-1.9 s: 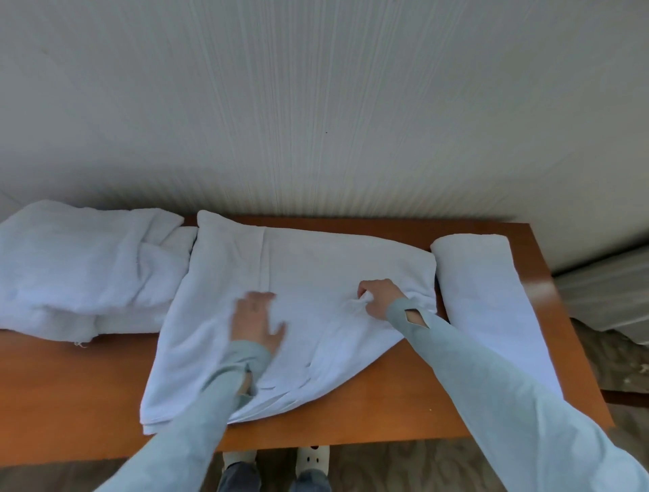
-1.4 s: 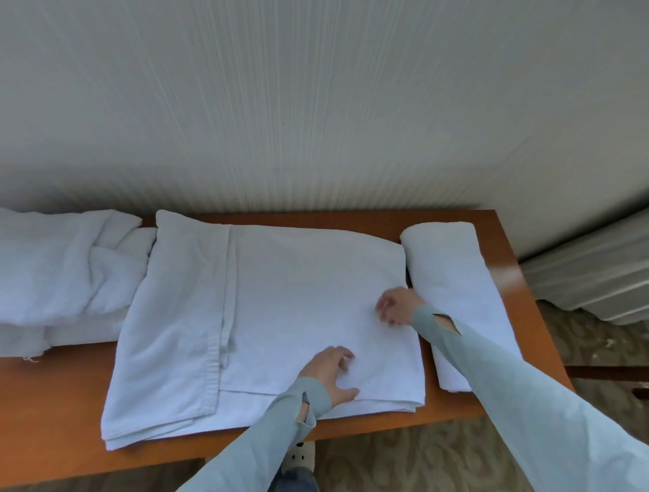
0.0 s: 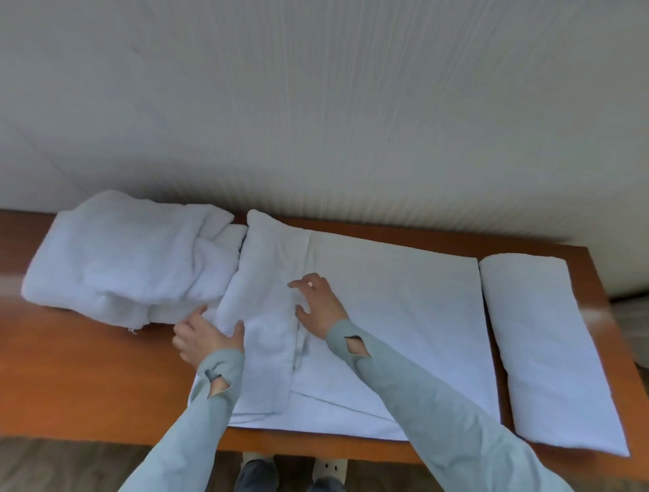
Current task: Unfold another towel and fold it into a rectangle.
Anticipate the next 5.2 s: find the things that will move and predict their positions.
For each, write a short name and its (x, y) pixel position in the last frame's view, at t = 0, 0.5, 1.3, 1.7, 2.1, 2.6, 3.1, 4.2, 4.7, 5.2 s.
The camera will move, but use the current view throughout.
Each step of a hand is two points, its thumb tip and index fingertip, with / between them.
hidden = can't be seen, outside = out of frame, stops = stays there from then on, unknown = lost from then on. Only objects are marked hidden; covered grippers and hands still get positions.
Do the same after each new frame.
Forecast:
large white bath towel: (350, 330) (354, 331) (374, 338) (376, 337) (378, 339) (373, 339) (376, 336) (371, 333) (396, 329) (406, 343)
left hand: (242, 327)/(207, 315) (279, 333)/(281, 295) (388, 369)/(368, 335) (329, 337)/(302, 317) (327, 329)/(305, 327) (324, 320)/(305, 312) (323, 323)/(309, 313) (335, 313)/(321, 295) (423, 334)/(412, 284) (393, 335)/(368, 296)
right hand: (301, 303)/(292, 282) (290, 266)/(289, 276) (383, 265)/(399, 254) (380, 255)/(393, 238) (377, 289)/(383, 265) (379, 353)/(381, 336) (373, 376)/(378, 356) (356, 319)/(371, 288) (423, 281)/(399, 288) (429, 280)/(446, 269)

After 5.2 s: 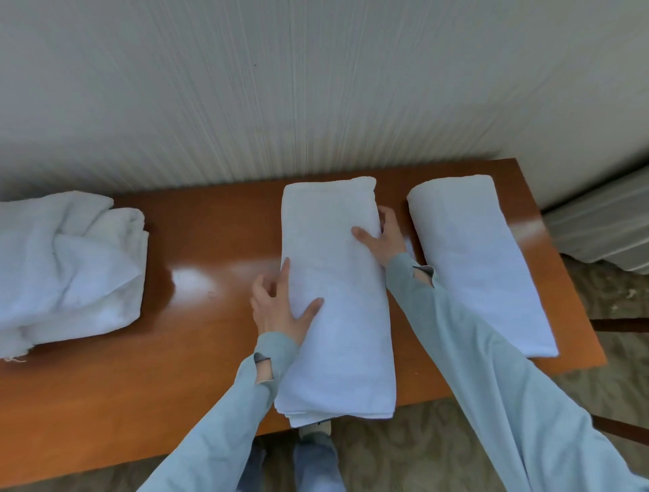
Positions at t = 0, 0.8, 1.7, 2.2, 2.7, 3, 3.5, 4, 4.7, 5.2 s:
large white bath towel: (337, 299) (334, 297) (353, 298) (351, 297) (347, 300) (347, 295) (345, 293) (349, 292) (366, 266) (537, 265)
left hand: (319, 295)/(287, 259) (330, 335)/(290, 293) (336, 296)/(329, 293) (334, 291)/(306, 287) (309, 216)/(291, 218) (318, 204)/(294, 217) (318, 217)/(284, 214) (321, 237)/(288, 244) (326, 247)/(342, 244) (488, 214)/(482, 200)
right hand: (352, 227)/(371, 211) (349, 271)/(375, 253) (366, 260)/(375, 240) (413, 253)/(424, 238) (346, 230)/(358, 211) (346, 217)/(351, 210) (360, 212)/(371, 210) (405, 234)/(421, 213) (389, 282)/(381, 262) (567, 282)/(539, 278)

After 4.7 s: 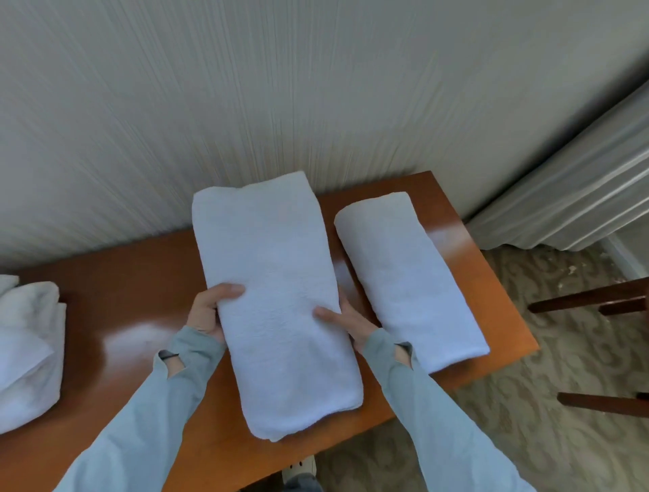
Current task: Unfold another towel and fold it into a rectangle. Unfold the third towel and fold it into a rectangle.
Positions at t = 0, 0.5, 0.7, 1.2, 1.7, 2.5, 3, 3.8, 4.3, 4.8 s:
large white bath towel: (279, 304) (439, 273) (431, 281) (406, 279) stops
small white square towel: (15, 350) (15, 350) (15, 350) (15, 350) (15, 350) outside (35, 244) (204, 346) (220, 349) (175, 359)
left hand: (246, 288)/(254, 286) (389, 233)/(389, 219) (395, 251)/(373, 232) (309, 292)/(305, 284) outside outside outside (123, 400)/(164, 369) (172, 349)/(141, 325) (191, 270)/(185, 269)
right hand: (306, 315)/(312, 291) (466, 286)/(451, 283) (455, 286)/(458, 287) (382, 279)/(371, 258) (53, 339)/(45, 338) outside outside (249, 338)/(241, 317) (257, 313)/(284, 310) (186, 318)/(192, 275)

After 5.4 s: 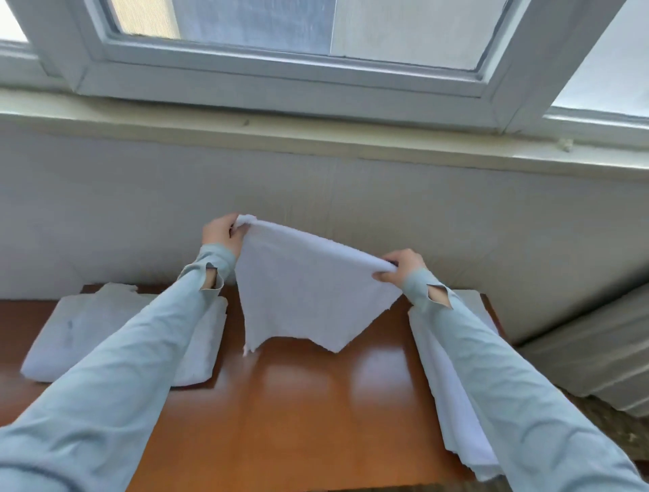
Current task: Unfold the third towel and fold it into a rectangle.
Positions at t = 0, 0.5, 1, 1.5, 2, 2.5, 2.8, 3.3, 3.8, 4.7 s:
small white square towel: (309, 286) (319, 255) (299, 268) (311, 290) (302, 375) (299, 368) (296, 364) (295, 365) (293, 365) (495, 354)
left hand: (243, 225)/(250, 229) (236, 212)/(230, 214) (224, 216)/(216, 217) (219, 287)/(218, 283) (233, 363)/(228, 362) (238, 357)/(230, 343) (237, 352)/(226, 334) (274, 358)/(269, 339) (267, 363)/(244, 366) (460, 289)/(461, 280)
right hand: (375, 276)/(378, 270) (397, 218)/(400, 218) (384, 236)/(389, 231) (404, 297)/(398, 293) (380, 372)/(379, 367) (355, 330)/(356, 328) (353, 327)/(355, 321) (313, 358)/(313, 338) (331, 350)/(335, 348) (531, 405)/(559, 400)

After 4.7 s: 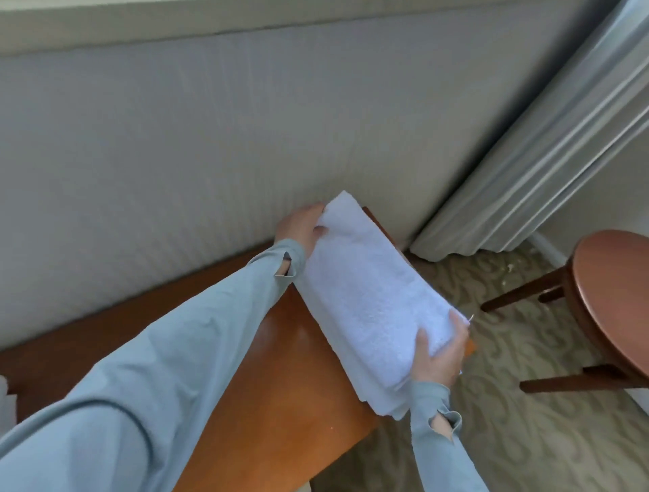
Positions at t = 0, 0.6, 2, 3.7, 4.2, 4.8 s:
small white square towel: (377, 289) (373, 291) hidden (357, 300) stops
long white frayed hand towel: hidden hidden outside (115, 430) (98, 390) (19, 347)
left hand: (322, 225)/(322, 212) (301, 250)/(301, 245) outside (146, 450)/(156, 468) outside outside
right hand: (424, 330)/(449, 310) (370, 323)/(363, 310) outside (149, 400)/(165, 393) (183, 253)/(194, 241) (122, 237)/(128, 155)

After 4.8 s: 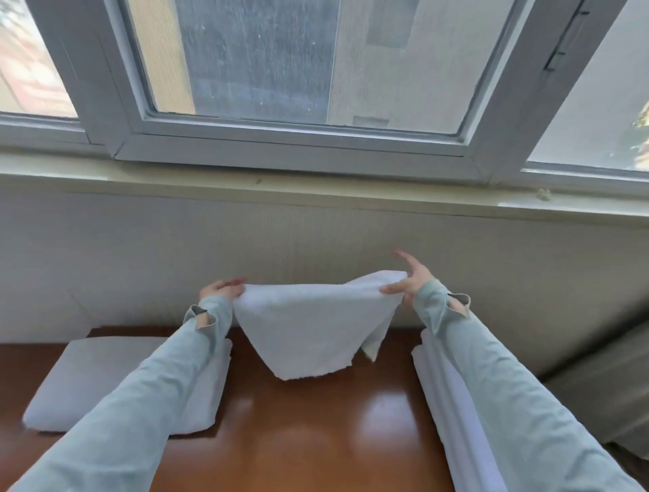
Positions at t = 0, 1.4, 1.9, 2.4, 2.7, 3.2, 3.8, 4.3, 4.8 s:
long white frayed hand towel: (314, 325) (322, 306) (314, 381) (314, 431) (316, 435) (316, 435) (312, 411) (315, 408) (313, 427)
left hand: (243, 290)/(244, 280) (242, 271)/(237, 267) (244, 414)/(248, 409) (257, 405)/(258, 397) (262, 375)/(247, 363) (269, 374)/(252, 366) (261, 342)/(260, 341) (252, 413)/(255, 411) (261, 362)/(260, 363)
right hand: (381, 292)/(389, 255) (406, 266)/(400, 269) unknown

